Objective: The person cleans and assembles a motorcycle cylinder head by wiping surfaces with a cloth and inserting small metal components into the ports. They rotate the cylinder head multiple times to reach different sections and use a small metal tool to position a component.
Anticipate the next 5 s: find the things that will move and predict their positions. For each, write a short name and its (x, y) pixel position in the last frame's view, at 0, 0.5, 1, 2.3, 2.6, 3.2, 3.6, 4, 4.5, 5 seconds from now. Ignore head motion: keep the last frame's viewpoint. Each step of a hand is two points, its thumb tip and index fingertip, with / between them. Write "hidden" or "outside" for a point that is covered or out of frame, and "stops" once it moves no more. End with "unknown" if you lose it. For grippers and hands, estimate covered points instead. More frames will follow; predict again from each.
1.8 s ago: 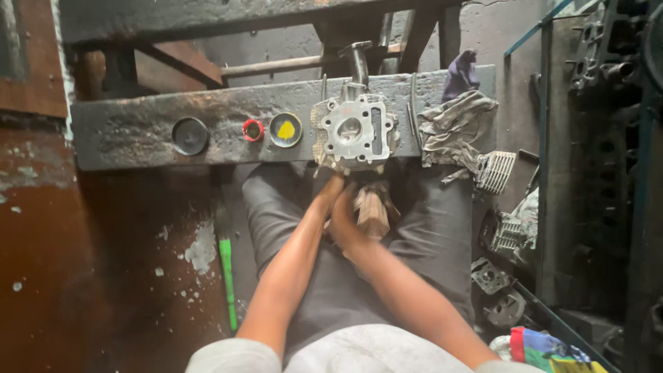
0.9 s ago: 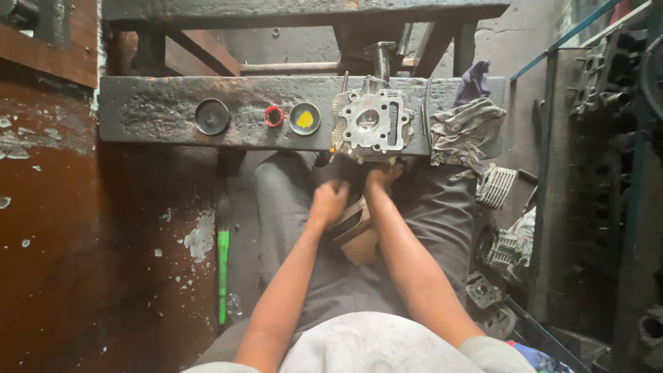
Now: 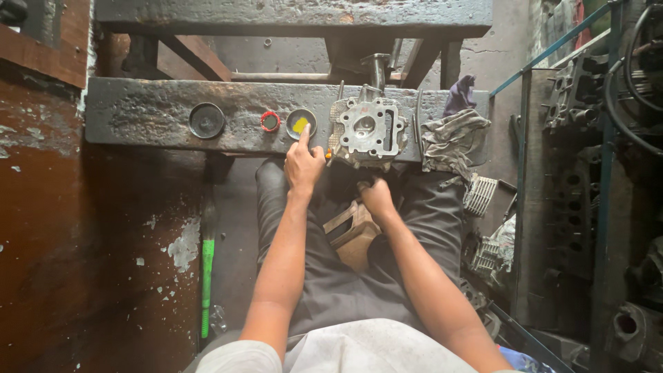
left hand: (314, 146)/(306, 121) (317, 148)/(313, 124) (349, 163)/(355, 129) (363, 156)/(361, 115) (461, 165)/(463, 134) (459, 170)/(445, 152) (347, 189)/(335, 179) (358, 181)/(350, 177) (357, 178)/(345, 178) (370, 182)/(365, 181)
right hand: (359, 183)/(358, 180) (356, 185)/(360, 176) (358, 181)/(365, 176) (360, 187)/(360, 178) (353, 186)/(359, 180) (353, 187)/(355, 179) (347, 193)/(356, 182) (344, 205)/(345, 198) (352, 193)/(355, 191) (364, 174)/(360, 172)

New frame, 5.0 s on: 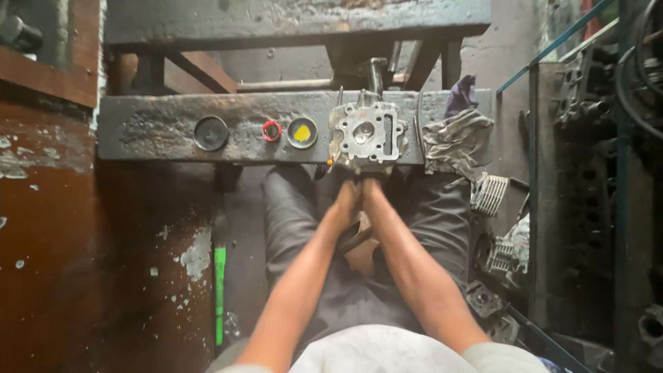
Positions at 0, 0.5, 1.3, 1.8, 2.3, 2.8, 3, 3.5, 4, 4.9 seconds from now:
small metal engine valve: (362, 137) (357, 137) (355, 139) (347, 135) (350, 138) (353, 139) (350, 137) (349, 141) (352, 144) (357, 139)
left hand: (367, 188)/(363, 186) (355, 178)/(359, 179) (352, 177)/(361, 181) (355, 186)/(348, 184) (320, 172)/(325, 171) (337, 186)/(351, 185) (343, 174)/(355, 178) (348, 176)/(354, 176) (344, 175)/(355, 180) (366, 169)/(338, 129)
right hand: (362, 180)/(357, 177) (348, 190)/(348, 186) (359, 182)/(360, 179) (362, 175)/(363, 172) (360, 175)/(362, 173) (363, 172)/(364, 170) (345, 189)/(347, 185) (347, 191)/(349, 186) (346, 191)/(348, 187) (385, 190)/(381, 183)

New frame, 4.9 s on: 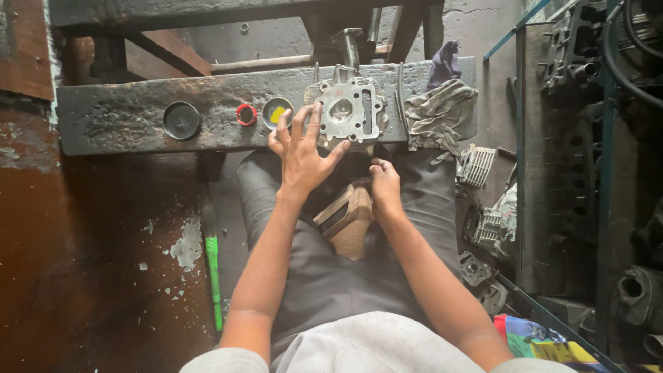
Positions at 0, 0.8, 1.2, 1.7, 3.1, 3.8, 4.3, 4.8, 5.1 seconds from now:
left hand: (350, 145)/(318, 104) (347, 150)/(331, 117) (352, 155)/(336, 117) (367, 142)/(322, 86) (283, 166)/(274, 162) (346, 162)/(331, 160) (341, 162)/(335, 159) (330, 160)/(341, 165) (334, 155)/(349, 158)
right hand: (373, 167)/(369, 160) (345, 166)/(351, 159) (345, 164)/(350, 161) (352, 167)/(351, 160) (344, 172)/(348, 166) (341, 183)/(341, 173) (355, 173)/(353, 168) (335, 167)/(334, 160) (348, 161)/(349, 156)

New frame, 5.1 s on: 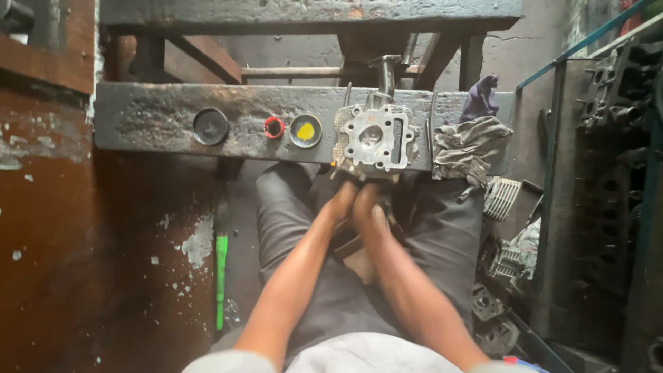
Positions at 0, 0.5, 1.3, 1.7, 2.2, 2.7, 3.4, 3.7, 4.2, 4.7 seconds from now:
left hand: (353, 179)/(366, 182) (352, 177)/(365, 181) (356, 186)/(367, 185) (355, 188)/(365, 186) (360, 185)/(369, 186) (356, 175)/(366, 180) (350, 187)/(363, 186) (355, 174)/(362, 178) (356, 171)/(361, 173) (353, 202)/(355, 199)
right hand: (365, 186)/(367, 180) (351, 195)/(354, 188) (357, 187)/(364, 180) (365, 171)/(374, 165) (362, 178)/(371, 172) (358, 182)/(366, 176) (362, 171)/(367, 170) (347, 194)/(350, 191) (352, 187)/(354, 185) (376, 160)/(373, 162)

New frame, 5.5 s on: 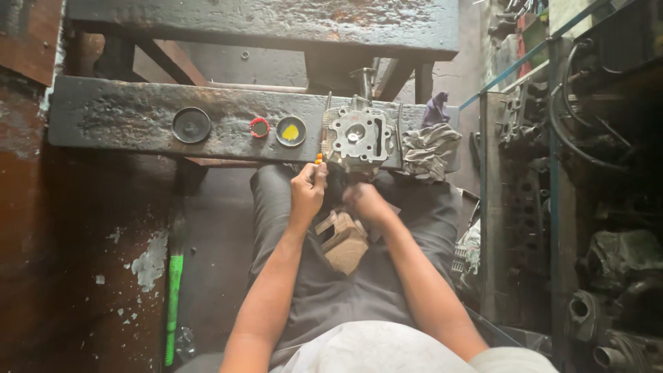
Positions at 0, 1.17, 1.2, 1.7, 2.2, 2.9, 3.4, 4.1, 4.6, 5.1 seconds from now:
purple cloth: (435, 110) (435, 110) (435, 110) (435, 110) (435, 110) (435, 110) (430, 106) (450, 88) (389, 133) (398, 69)
dirty grey rag: (430, 149) (430, 149) (430, 149) (430, 149) (430, 149) (430, 149) (440, 139) (425, 151) (423, 163) (390, 178)
black rubber hose: hidden (392, 172) (394, 171) (400, 163) (399, 154) (379, 176) (383, 167) (383, 167) hidden hidden
left hand: (322, 165)/(323, 177) (315, 160)/(324, 163) (316, 161)/(324, 162) (317, 160)/(325, 161) (318, 159)/(326, 159) (320, 159)/(309, 159) (315, 162)/(327, 165) (313, 162)/(329, 163) (316, 164)/(332, 163) (314, 162)/(324, 166)
right hand: (351, 197)/(346, 199) (405, 185)/(402, 183) (407, 183)/(405, 181) (411, 179)/(408, 179) (409, 176)/(415, 162) (377, 189)/(373, 195) (411, 118)/(413, 114) (460, 42)/(461, 38) (339, 141)/(340, 128) (398, 20)/(406, 10)

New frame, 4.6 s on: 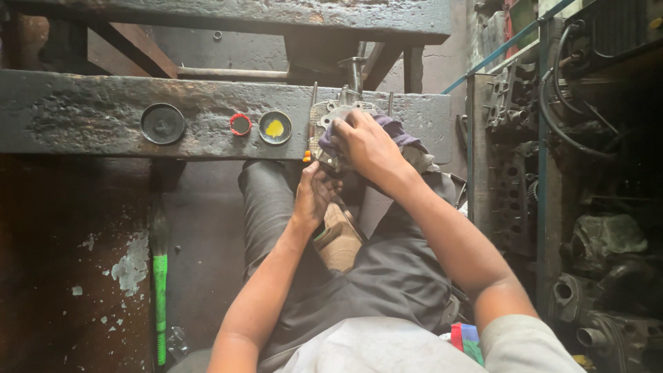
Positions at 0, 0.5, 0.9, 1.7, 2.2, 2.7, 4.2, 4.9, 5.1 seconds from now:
purple cloth: (385, 128) (399, 64) (399, 184) (368, 254) (385, 299) (408, 258) (389, 307) (409, 226) (409, 217)
dirty grey rag: (420, 160) (390, 180) hidden hidden hidden hidden hidden hidden hidden
small metal engine valve: (343, 133) (343, 136) hidden hidden hidden (420, 318) hidden (322, 146) hidden
left hand: (313, 165)/(330, 163) (311, 163)/(321, 166) (364, 202)/(339, 175) (371, 225)/(379, 231) (400, 290)/(411, 272) (401, 292)/(394, 273) (412, 287)/(400, 285) (322, 151)/(323, 142) (325, 148)/(329, 136)
right hand: (340, 142)/(340, 128) (414, 15)/(423, 4) (427, 175)/(432, 163) (400, 271)/(392, 274) (406, 271)/(396, 270) (437, 268)/(438, 252) (405, 291)/(389, 257) (418, 217)/(402, 202) (425, 215)/(402, 192)

